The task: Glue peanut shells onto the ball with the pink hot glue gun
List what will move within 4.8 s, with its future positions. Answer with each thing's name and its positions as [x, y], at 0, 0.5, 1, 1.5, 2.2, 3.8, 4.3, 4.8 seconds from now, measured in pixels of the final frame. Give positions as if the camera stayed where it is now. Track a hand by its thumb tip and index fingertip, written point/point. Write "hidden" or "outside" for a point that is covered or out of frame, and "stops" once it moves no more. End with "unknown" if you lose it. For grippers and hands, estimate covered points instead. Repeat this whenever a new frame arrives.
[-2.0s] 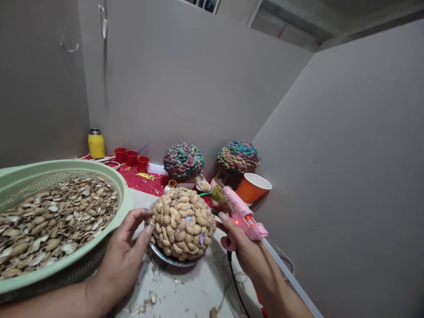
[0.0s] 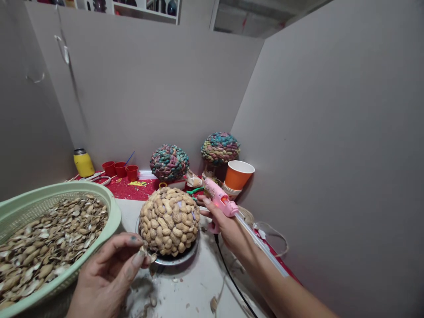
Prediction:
pink hot glue gun: [219, 198] [232, 197] [235, 203] [239, 211] [232, 209] hidden [215, 200] [214, 200]
peanut shell piece: [149, 257] [150, 260] hidden hidden [157, 271] hidden hidden hidden
left hand: [138, 252]/[134, 245] [144, 272]/[151, 264] outside unknown
right hand: [201, 199]/[201, 197] [213, 196]/[207, 195] [216, 201]/[209, 196] [216, 211]/[208, 207] [211, 208]/[202, 209] unknown

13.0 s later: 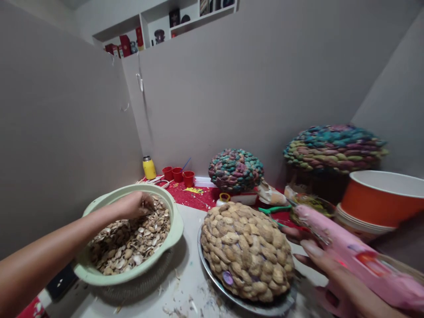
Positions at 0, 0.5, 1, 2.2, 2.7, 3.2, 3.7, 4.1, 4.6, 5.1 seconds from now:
peanut shell piece: hidden hidden [272, 314] outside outside outside outside outside outside outside

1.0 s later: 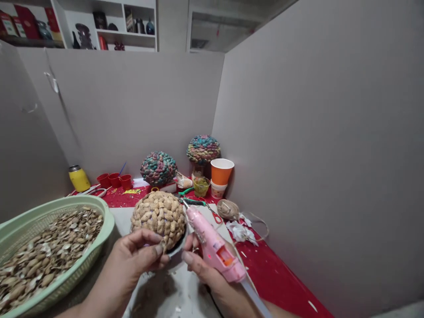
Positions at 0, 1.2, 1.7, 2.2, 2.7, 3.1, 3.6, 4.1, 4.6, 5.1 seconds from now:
pink hot glue gun: [212, 243] [215, 272] [225, 255] [243, 269] [230, 257] [223, 262] [241, 266] [229, 249] [222, 220] [197, 238]
peanut shell piece: [162, 248] [191, 263] [192, 263] [183, 250] [188, 257] [189, 259] [186, 253] [195, 278] [177, 244] [176, 249]
left hand: [165, 247]/[158, 245] [190, 267]/[192, 267] [195, 258]/[186, 258] [186, 247]/[179, 246] [189, 250]/[183, 249] [192, 256]/[184, 254] [189, 249]/[180, 249] [199, 275]/[193, 274] [180, 248]/[175, 247] [181, 246]/[171, 249]
right hand: [188, 249]/[188, 248] [197, 271]/[199, 265] [196, 259]/[198, 262] [202, 263]/[205, 264] [202, 257]/[202, 255] [195, 260]/[199, 258] [206, 262]/[211, 266] [203, 247]/[203, 249] [202, 216]/[200, 222] [179, 248]/[181, 245]

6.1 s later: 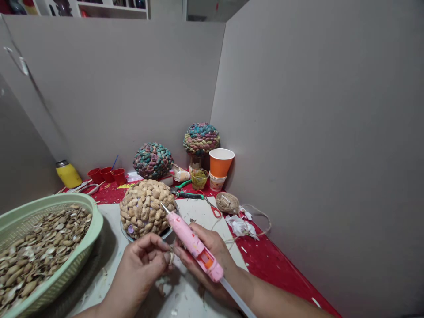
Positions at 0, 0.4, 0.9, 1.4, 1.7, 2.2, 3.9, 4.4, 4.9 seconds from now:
pink hot glue gun: [194, 246] [190, 251] [195, 247] [201, 233] [198, 225] [210, 206] [180, 265] hidden hidden
peanut shell piece: [170, 256] [169, 258] [173, 253] [174, 255] [174, 258] [175, 262] [140, 243] [144, 248] [144, 248]
left hand: [176, 255]/[167, 254] [168, 259]/[170, 260] [173, 247]/[168, 248] [174, 252]/[170, 251] [173, 256]/[170, 251] [172, 260]/[173, 252] [137, 242]/[135, 237] [140, 246]/[137, 237] [142, 245]/[135, 234]
right hand: [176, 253]/[182, 251] [175, 256]/[193, 260] [178, 251]/[188, 253] [180, 247]/[183, 245] [178, 248]/[181, 249] [190, 214]/[194, 221] [174, 274]/[193, 279] unknown

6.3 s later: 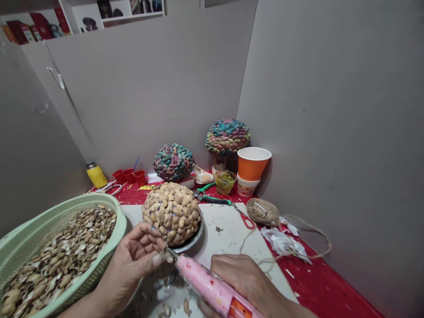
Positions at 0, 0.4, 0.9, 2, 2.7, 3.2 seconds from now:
peanut shell piece: [168, 255] [166, 253] [163, 249] [163, 245] [166, 246] [170, 254]
left hand: [163, 255]/[155, 236] [160, 253]/[153, 236] [158, 249]/[149, 232] [157, 246]/[148, 230] [161, 247]/[151, 231] [166, 254]/[156, 237]
right hand: [207, 292]/[231, 300] [207, 290]/[229, 301] [206, 285]/[227, 302] [208, 286]/[233, 303] [207, 292]/[228, 305] [208, 290]/[227, 308]

